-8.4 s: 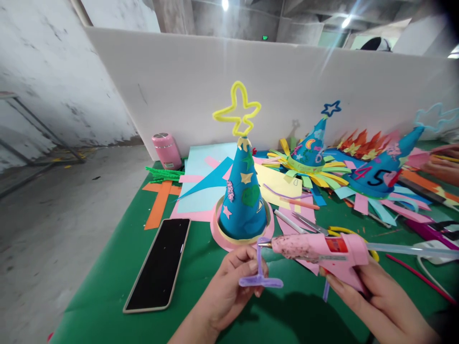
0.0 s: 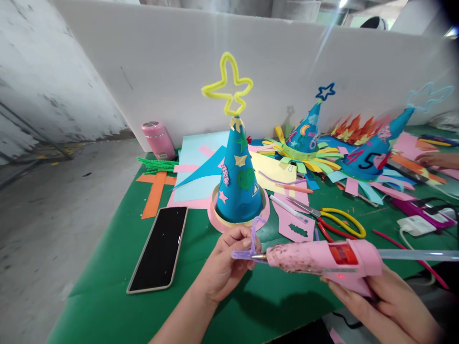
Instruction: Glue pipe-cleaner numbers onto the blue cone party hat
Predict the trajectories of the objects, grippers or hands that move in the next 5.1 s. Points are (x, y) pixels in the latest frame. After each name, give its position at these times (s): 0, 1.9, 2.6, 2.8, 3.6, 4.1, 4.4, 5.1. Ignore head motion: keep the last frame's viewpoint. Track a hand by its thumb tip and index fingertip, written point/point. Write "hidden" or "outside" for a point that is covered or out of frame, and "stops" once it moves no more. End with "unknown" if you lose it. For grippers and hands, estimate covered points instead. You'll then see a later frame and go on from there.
pink hot glue gun: (337, 260) (351, 193) (334, 196) stops
purple pipe-cleaner number: (252, 244) (260, 249) (254, 250) (245, 253) (240, 212) (240, 209) stops
left hand: (252, 238)/(252, 247) (258, 238)/(260, 248) (253, 241)/(254, 252) (243, 244)/(246, 255) (242, 222)/(243, 228) (241, 218)/(242, 222) stops
right hand: (332, 286)/(323, 260) (353, 203)/(353, 196) (342, 202)/(337, 202) (347, 204)/(347, 197) (255, 227)/(260, 178) (252, 225)/(261, 180) stops

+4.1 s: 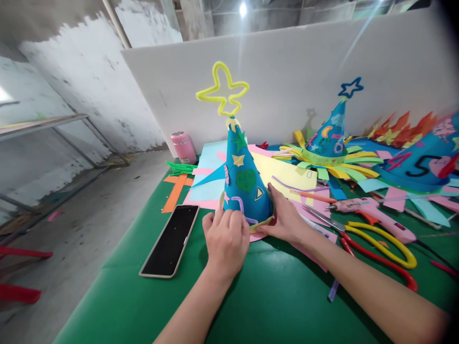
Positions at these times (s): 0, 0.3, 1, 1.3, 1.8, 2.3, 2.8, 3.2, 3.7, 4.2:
left hand: (242, 219)/(243, 223) (241, 217)/(243, 221) (241, 218)/(242, 223) (242, 218)/(242, 223) (241, 217)/(242, 220) (241, 216)/(241, 220) (230, 212)/(227, 211) (235, 199)/(225, 178) (231, 197)/(221, 174) (231, 218)/(219, 185)
right hand: (257, 229)/(269, 183) (257, 228)/(268, 184) (258, 230)/(268, 184) (258, 230)/(268, 184) (259, 230)/(268, 185) (245, 221)/(263, 179) (246, 219)/(264, 178) (245, 218)/(264, 179) (244, 217)/(264, 179) (234, 202)/(261, 165)

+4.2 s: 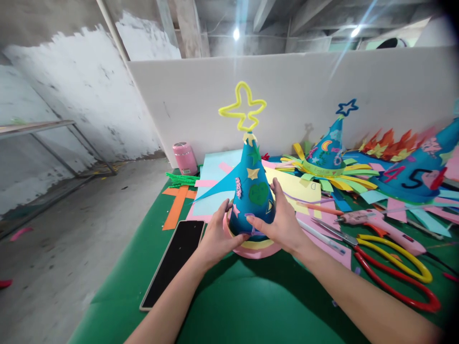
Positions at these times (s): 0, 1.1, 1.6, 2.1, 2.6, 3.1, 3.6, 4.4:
right hand: (250, 217)/(276, 178) (251, 214)/(275, 179) (256, 222)/(275, 181) (261, 235)/(278, 187) (266, 232)/(275, 185) (266, 233)/(275, 186) (264, 230)/(277, 187) (253, 217)/(275, 178)

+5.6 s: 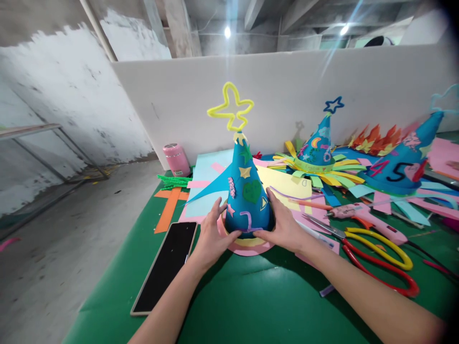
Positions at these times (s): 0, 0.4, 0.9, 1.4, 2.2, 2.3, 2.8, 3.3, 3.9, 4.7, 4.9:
purple pipe-cleaner number: (250, 223) (249, 222) (248, 221) (248, 222) hidden hidden hidden (227, 229) (226, 224) stops
blue cone party hat with yellow topper: (247, 193) (247, 193) (247, 192) (246, 192) (241, 194) (243, 194) (244, 203) stops
left hand: (238, 230)/(221, 197) (238, 230)/(222, 198) (231, 227)/(226, 200) (238, 237)/(229, 217) (259, 212)/(215, 189) (259, 206)/(218, 184) (255, 214)/(226, 186) (188, 206)/(199, 202) (240, 219)/(219, 198) (250, 226)/(215, 195) (250, 226)/(215, 196)
right hand: (255, 232)/(268, 188) (256, 229)/(269, 189) (255, 230)/(270, 189) (260, 230)/(272, 189) (337, 176)/(341, 162) (347, 181)/(354, 166) (308, 193)/(299, 187) (301, 201)/(292, 195) (298, 189)/(291, 187) unknown

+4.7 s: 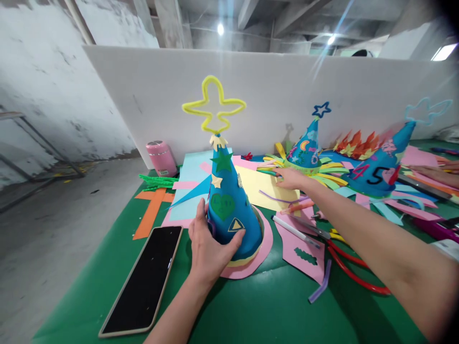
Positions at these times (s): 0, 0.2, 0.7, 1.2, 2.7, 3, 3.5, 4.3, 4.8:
purple pipe-cleaner number: (212, 227) (212, 227) (211, 228) (212, 226) (216, 236) stops
black pipe cleaner: hidden hidden hidden hidden (286, 165) (299, 215) (282, 322) (277, 309) (263, 294)
left hand: (238, 231)/(201, 199) (238, 231)/(202, 200) (238, 230)/(203, 200) (239, 229)/(203, 200) (213, 226)/(195, 203) (269, 262)/(270, 239) (255, 343)/outside (265, 324)/(269, 342) (243, 300)/(244, 319)

